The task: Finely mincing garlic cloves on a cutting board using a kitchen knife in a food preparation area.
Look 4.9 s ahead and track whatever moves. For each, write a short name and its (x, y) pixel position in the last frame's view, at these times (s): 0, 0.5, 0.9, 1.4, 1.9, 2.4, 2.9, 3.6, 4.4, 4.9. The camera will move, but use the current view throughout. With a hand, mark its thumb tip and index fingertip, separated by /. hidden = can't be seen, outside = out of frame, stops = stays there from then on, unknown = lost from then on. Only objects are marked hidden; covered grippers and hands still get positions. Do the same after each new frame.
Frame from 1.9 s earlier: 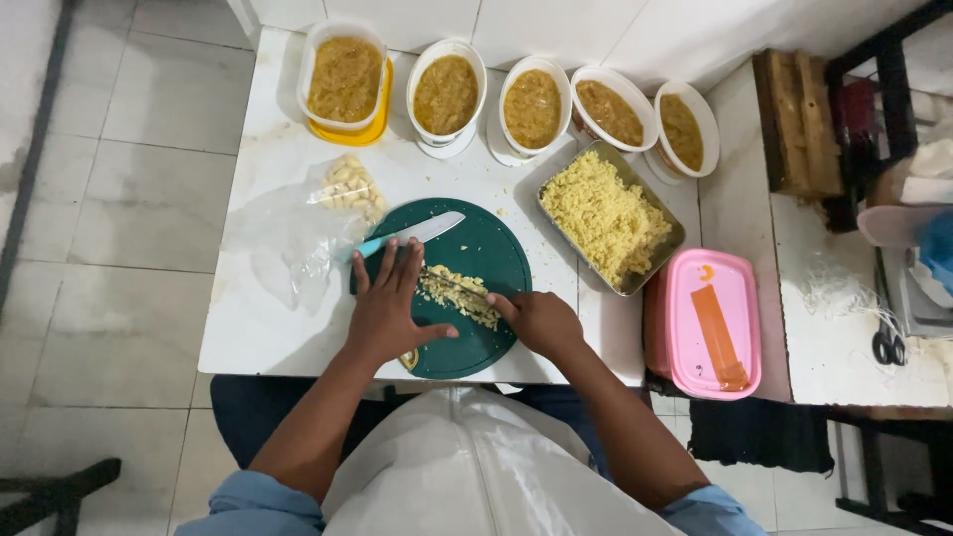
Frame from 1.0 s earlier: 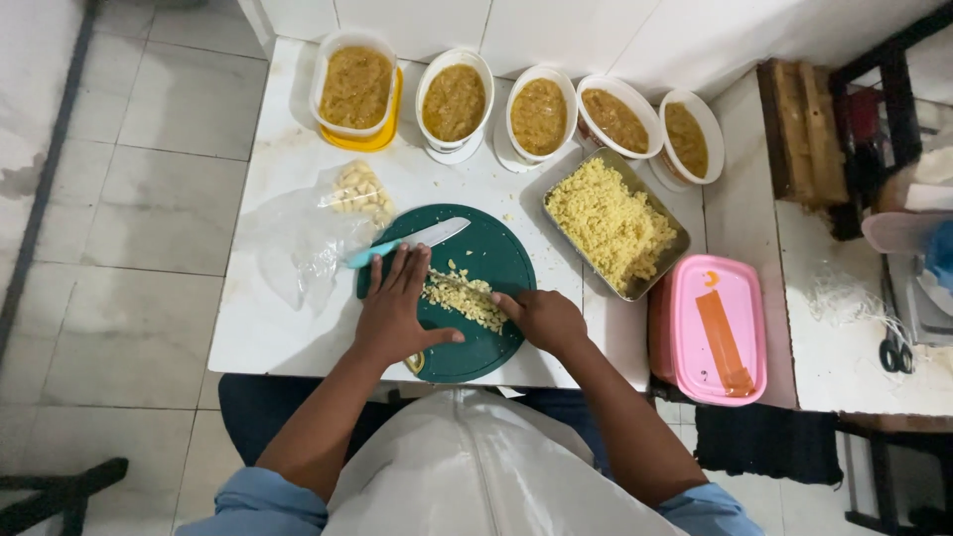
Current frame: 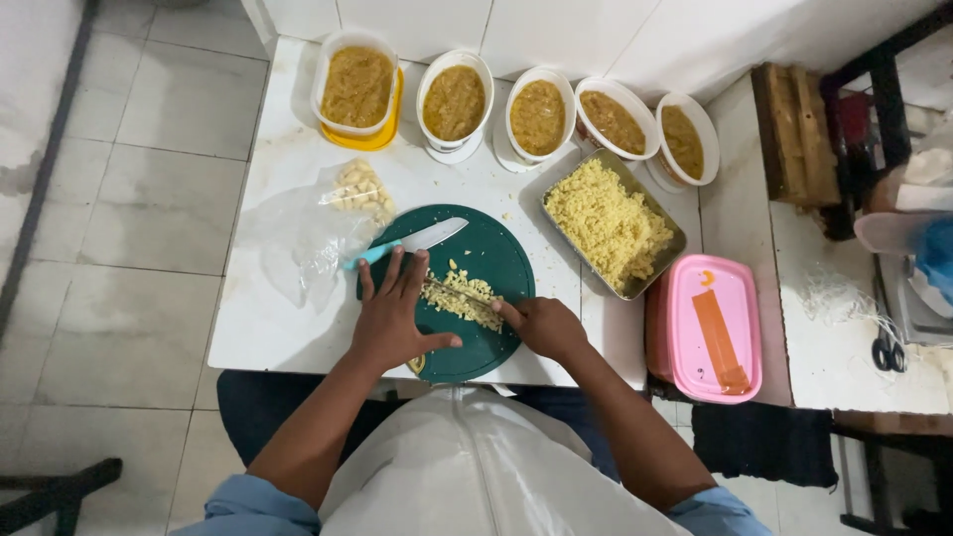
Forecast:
dark-handled kitchen knife: (475, 296) (476, 298) (480, 295) (484, 293) (483, 301) (494, 289) (468, 323) (474, 308) (473, 302) (470, 312)
left hand: (464, 340)/(427, 252) (466, 339)/(434, 253) (466, 331)/(438, 249) (476, 324)/(448, 238) (468, 333)/(445, 246) (477, 334)/(459, 244) (459, 373)/(425, 278) (461, 352)/(430, 261) stops
right hand: (494, 299)/(515, 332) (494, 299)/(515, 327) (502, 299)/(521, 333) (503, 295)/(521, 334) (497, 308)/(515, 333) (509, 292)/(526, 317) (490, 325)/(516, 357) (493, 312)/(509, 337) (494, 305)/(510, 340) (489, 318)/(506, 350)

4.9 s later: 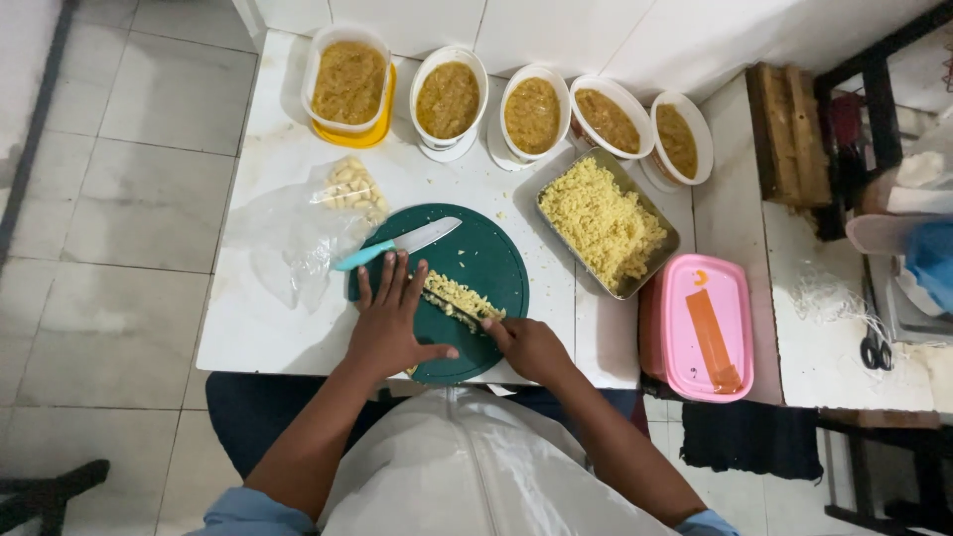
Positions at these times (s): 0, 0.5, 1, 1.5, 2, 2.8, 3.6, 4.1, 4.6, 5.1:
dark-handled kitchen knife: (466, 314) (476, 306) (472, 302) (467, 306) (470, 303) (471, 292) (492, 268) (477, 304) (474, 309) (470, 310)
left hand: (461, 355)/(425, 261) (464, 348)/(431, 253) (460, 345)/(427, 252) (459, 352)/(424, 257) (458, 346)/(422, 252) (461, 329)/(426, 242) (474, 315)/(448, 225) (464, 350)/(436, 256) (463, 359)/(431, 264) (460, 359)/(424, 267)
right hand: (486, 320)/(502, 352) (496, 313)/(508, 341) (491, 309)/(510, 337) (485, 317)/(501, 337) (490, 310)/(505, 338) (489, 294)/(507, 325) (509, 277)/(524, 289) (498, 315)/(513, 329) (495, 318)/(507, 333) (491, 321)/(509, 338)

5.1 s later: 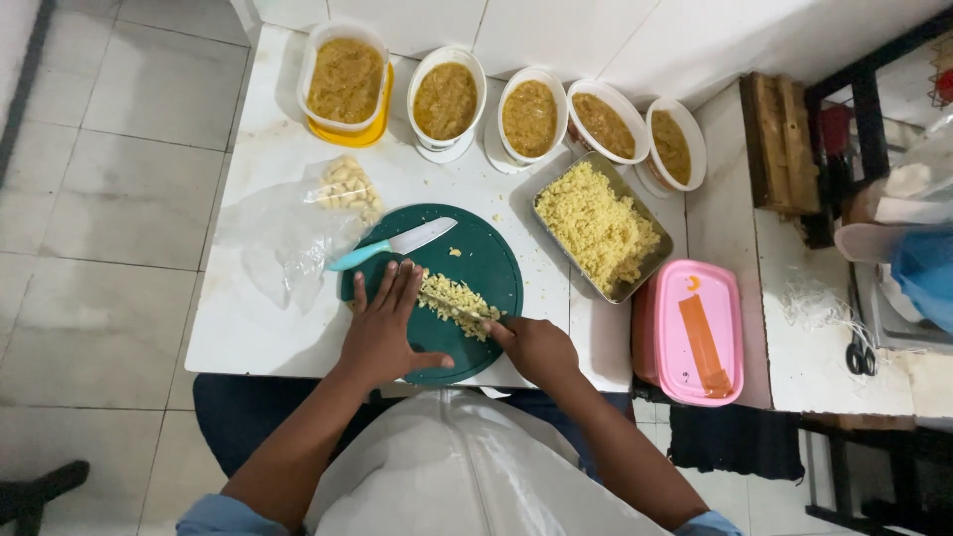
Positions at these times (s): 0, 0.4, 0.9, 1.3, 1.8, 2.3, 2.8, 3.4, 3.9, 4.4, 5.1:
dark-handled kitchen knife: (466, 313) (473, 313) (473, 315) (474, 324) (472, 322) (473, 288) (505, 297) (488, 273) (484, 279) (466, 286) (458, 310)
pile of minced garlic: (457, 302) (457, 302) (457, 302) (457, 302) (457, 302) (457, 302) (457, 302) (437, 307) (437, 310) (441, 315) (448, 304)
left hand: (456, 361)/(421, 268) (464, 361)/(431, 261) (463, 361)/(431, 264) (467, 369)/(434, 274) (463, 373)/(427, 276) (435, 329)/(384, 258) (415, 334)/(382, 282) (422, 342)/(379, 283) (426, 355)/(368, 283) (426, 362)/(365, 284) (427, 368)/(369, 283)
right hand: (488, 323)/(504, 340) (494, 321)/(511, 352) (492, 324)/(507, 350) (494, 333)/(512, 358) (496, 330)/(512, 358) (513, 309)/(513, 349) (523, 340)/(508, 362) (517, 297)/(518, 324) (512, 291)/(533, 294) (488, 282)/(510, 290) (498, 316)/(513, 343)

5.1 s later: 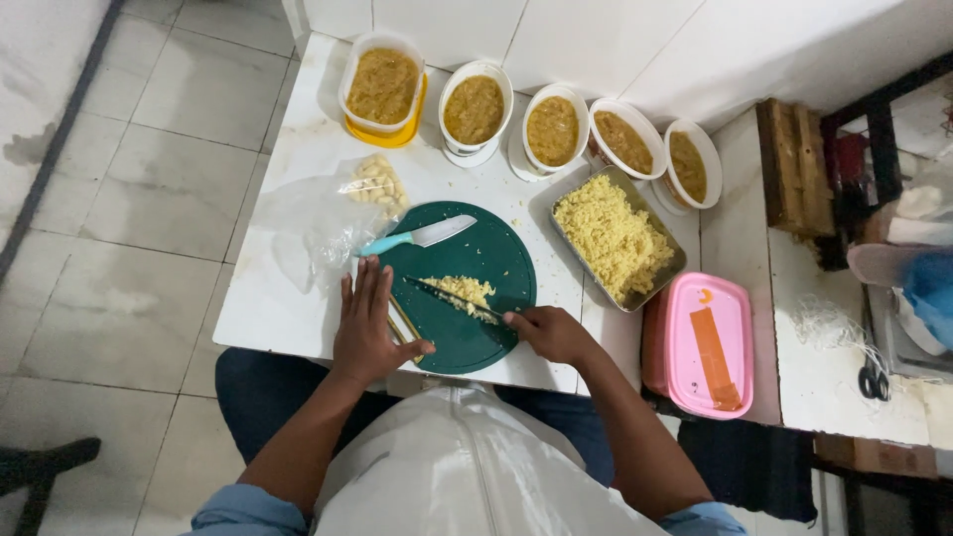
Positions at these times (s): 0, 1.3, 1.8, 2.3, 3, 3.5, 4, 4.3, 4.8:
dark-handled kitchen knife: (471, 304) (475, 276) (477, 277) (471, 285) (478, 279) (496, 278) (456, 302) (458, 300) (458, 293)
right hand: (510, 312)/(523, 340) (506, 303)/(509, 332) (510, 304)/(506, 336) (498, 318)/(501, 338) (503, 313)/(507, 332) (514, 311)/(521, 332) (486, 328)/(487, 354) (496, 338)/(486, 309) (496, 337)/(481, 309)

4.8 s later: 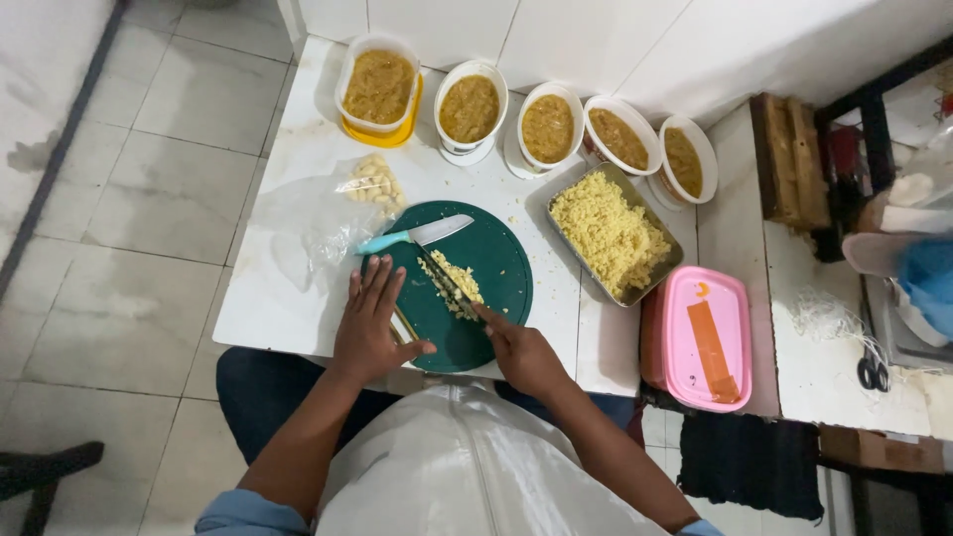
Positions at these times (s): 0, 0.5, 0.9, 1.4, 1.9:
left hand: (440, 352)/(403, 268) (458, 347)/(435, 248) (457, 339)/(442, 251) (451, 340)/(440, 252) (460, 328)/(449, 244)

